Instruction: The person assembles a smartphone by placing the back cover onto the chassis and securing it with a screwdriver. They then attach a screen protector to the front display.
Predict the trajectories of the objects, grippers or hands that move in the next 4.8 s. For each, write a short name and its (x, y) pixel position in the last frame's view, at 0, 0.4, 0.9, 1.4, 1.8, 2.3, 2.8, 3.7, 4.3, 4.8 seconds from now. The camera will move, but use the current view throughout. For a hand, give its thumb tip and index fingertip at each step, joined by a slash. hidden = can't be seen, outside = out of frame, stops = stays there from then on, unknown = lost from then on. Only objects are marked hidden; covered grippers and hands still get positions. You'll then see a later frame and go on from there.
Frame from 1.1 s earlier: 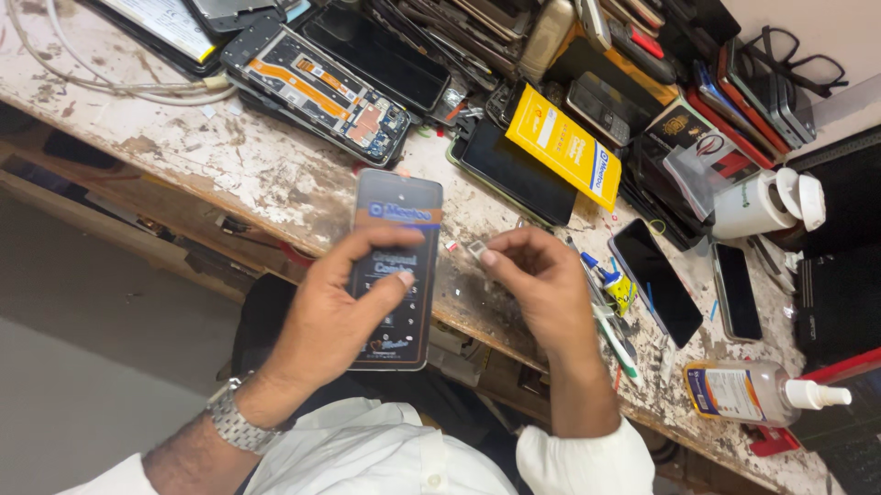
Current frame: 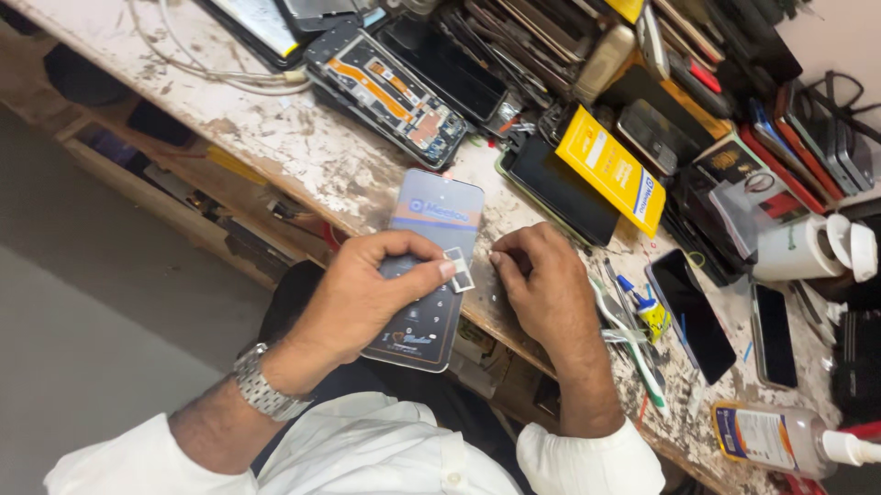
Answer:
smartphone with printed screen film: (425, 271) (434, 270) (466, 275) (470, 276) (467, 279) (472, 278) (474, 278) (467, 272) (469, 290) (450, 296)
silver SIM tray: (458, 269) (467, 269) (493, 288) (498, 291) (493, 285) (500, 289) (502, 291) (499, 274) (509, 282) (589, 307)
red and white SIM card: hidden hidden (510, 282) (502, 281) (511, 282) (522, 284) (505, 280) (497, 265) (508, 271) (589, 296)
left hand: (445, 270)/(445, 270) (458, 272)/(455, 273) (482, 291)/(474, 283) (487, 295)/(479, 284) (482, 286)/(476, 286) (487, 290)/(478, 283) (491, 296)/(481, 285) (487, 273)/(483, 277) (491, 289)/(492, 287) (463, 287)/(481, 243)
right hand: (496, 258)/(502, 251) (532, 257)/(529, 243) (520, 286)/(521, 267) (511, 285)/(515, 269) (541, 279)/(545, 270) (530, 286)/(530, 273) (509, 288)/(513, 267) (510, 299)/(515, 275) (520, 301)/(522, 282) (605, 331)/(604, 312)

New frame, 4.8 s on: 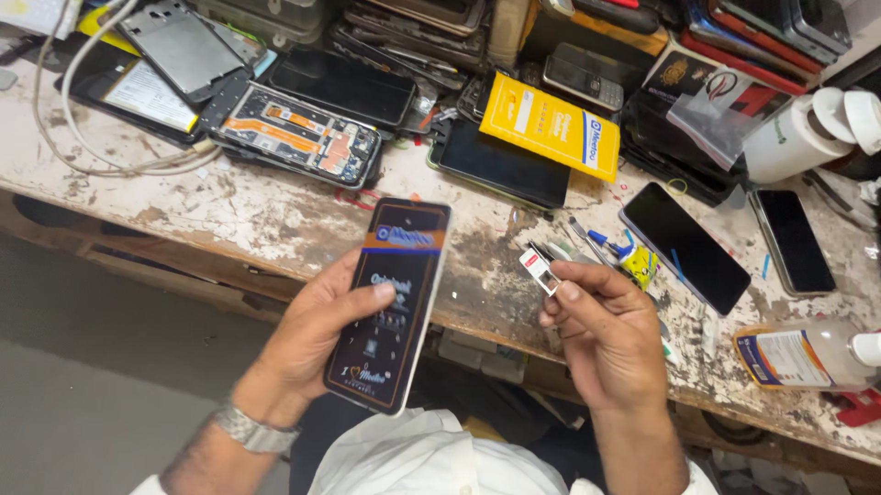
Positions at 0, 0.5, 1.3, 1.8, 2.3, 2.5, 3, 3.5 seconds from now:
smartphone with printed screen film: (388, 304) (398, 412) (398, 438) (385, 409) (375, 416) (370, 408) (374, 429) (423, 382)
silver SIM tray: (540, 272) (506, 368) (465, 417) (509, 276) (475, 250) stops
red and white SIM card: (533, 261) (495, 369) (455, 420) (499, 273) (466, 247) stops
left hand: (392, 292)/(410, 241) (373, 413)/(376, 401) (376, 443)/(366, 424) (400, 423)/(405, 390) (382, 432)/(408, 398) (371, 425)/(397, 393) (369, 441)/(395, 410) (424, 404)/(433, 380)
right hand: (569, 291)/(563, 272) (541, 363)/(528, 351) (491, 405)/(474, 403) (540, 278)/(530, 264) (497, 255)/(490, 242) (492, 256)/(487, 247) (516, 260)/(511, 246) (580, 281)/(587, 269)

